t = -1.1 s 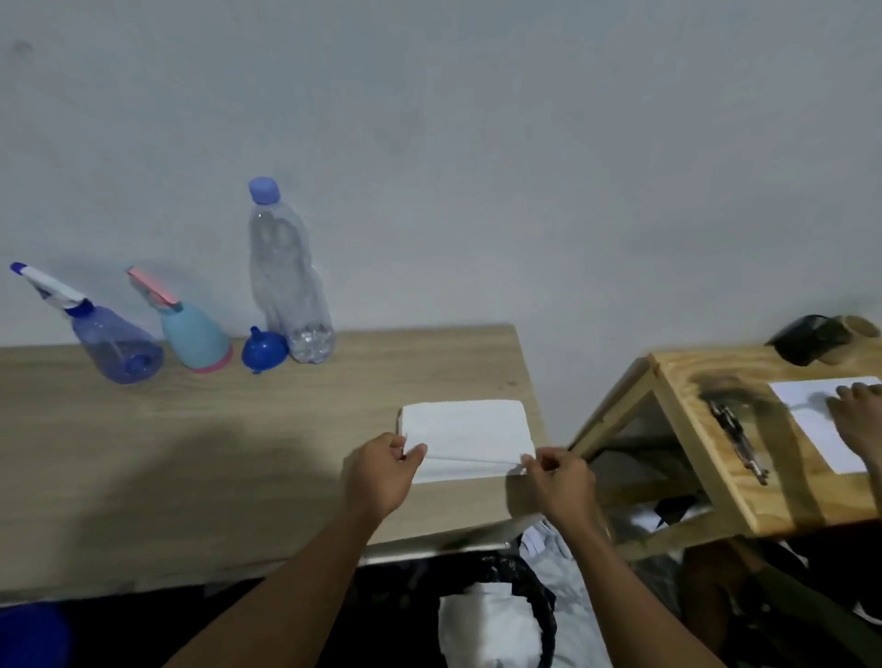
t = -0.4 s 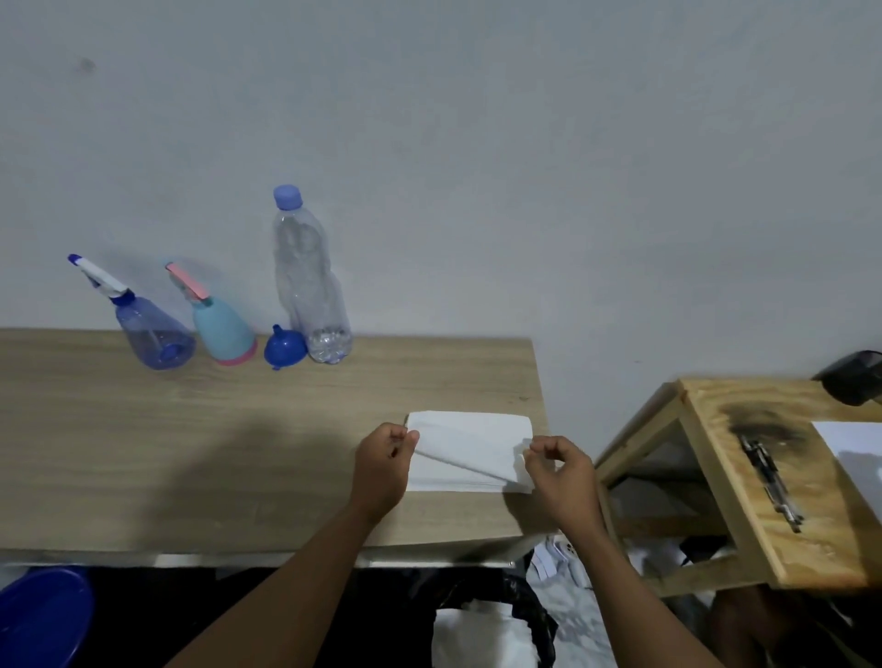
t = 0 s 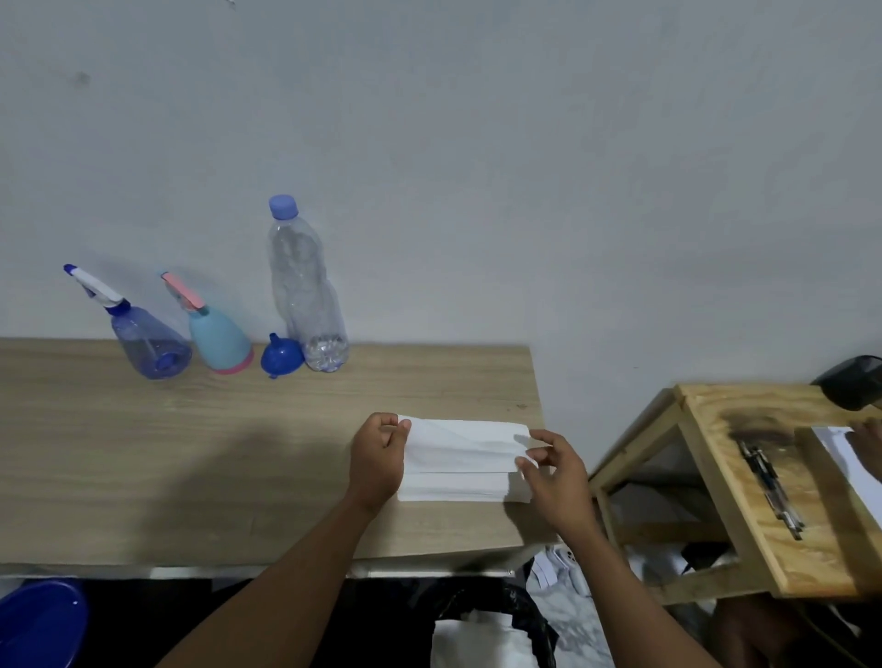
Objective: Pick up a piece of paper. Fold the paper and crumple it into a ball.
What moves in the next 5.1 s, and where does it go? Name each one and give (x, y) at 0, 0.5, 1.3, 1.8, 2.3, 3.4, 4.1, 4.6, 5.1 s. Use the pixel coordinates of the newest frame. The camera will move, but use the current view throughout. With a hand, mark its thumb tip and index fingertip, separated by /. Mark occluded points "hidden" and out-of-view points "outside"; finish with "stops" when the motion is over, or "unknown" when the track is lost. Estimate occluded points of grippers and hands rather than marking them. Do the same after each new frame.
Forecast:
white paper towel sheet: (464, 448) (469, 439) (470, 357) (475, 332) (363, 399) (80, 440) (105, 436) (135, 436) (251, 440)
left hand: (404, 421)/(400, 424) (432, 449)/(429, 418) (426, 352)/(416, 311) (421, 326)/(415, 299) (315, 391)/(302, 344) (37, 442)/(46, 389) (92, 426)/(108, 400) (120, 428)/(130, 399) (238, 431)/(243, 398)
right hand: (520, 461)/(528, 435) (524, 452)/(519, 441) (533, 348)/(530, 322) (549, 319)/(546, 304) (428, 377)/(417, 348) (121, 434)/(144, 388) (103, 427)/(133, 391) (129, 427)/(161, 395) (258, 433)/(277, 401)

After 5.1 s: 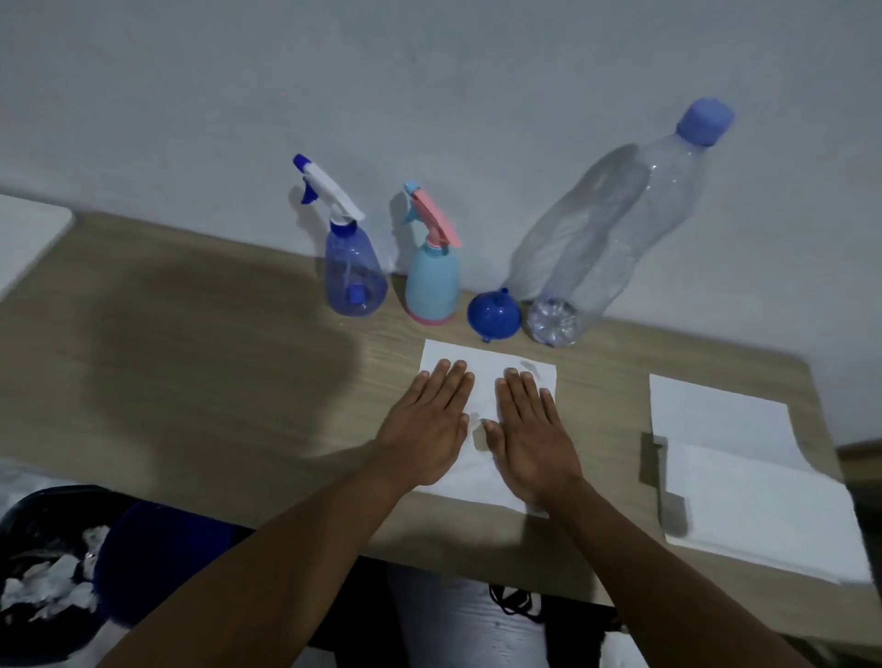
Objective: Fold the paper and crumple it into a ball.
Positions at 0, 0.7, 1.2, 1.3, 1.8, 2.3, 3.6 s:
white paper towel sheet: (478, 424) (554, 515) (440, 503) (410, 491) (327, 419) (315, 411) (667, 587)
left hand: (466, 412)/(467, 368) (534, 501)/(534, 453) (419, 492)/(422, 441) (387, 481)/(392, 431) (304, 408)/(314, 366) (276, 402)/(288, 349) (573, 565)/(571, 554)
right hand: (490, 419)/(503, 378) (567, 516)/(582, 468) (450, 504)/(469, 455) (416, 491)/(438, 444) (329, 418)/(357, 375) (345, 407)/(356, 358) (786, 603)/(781, 592)

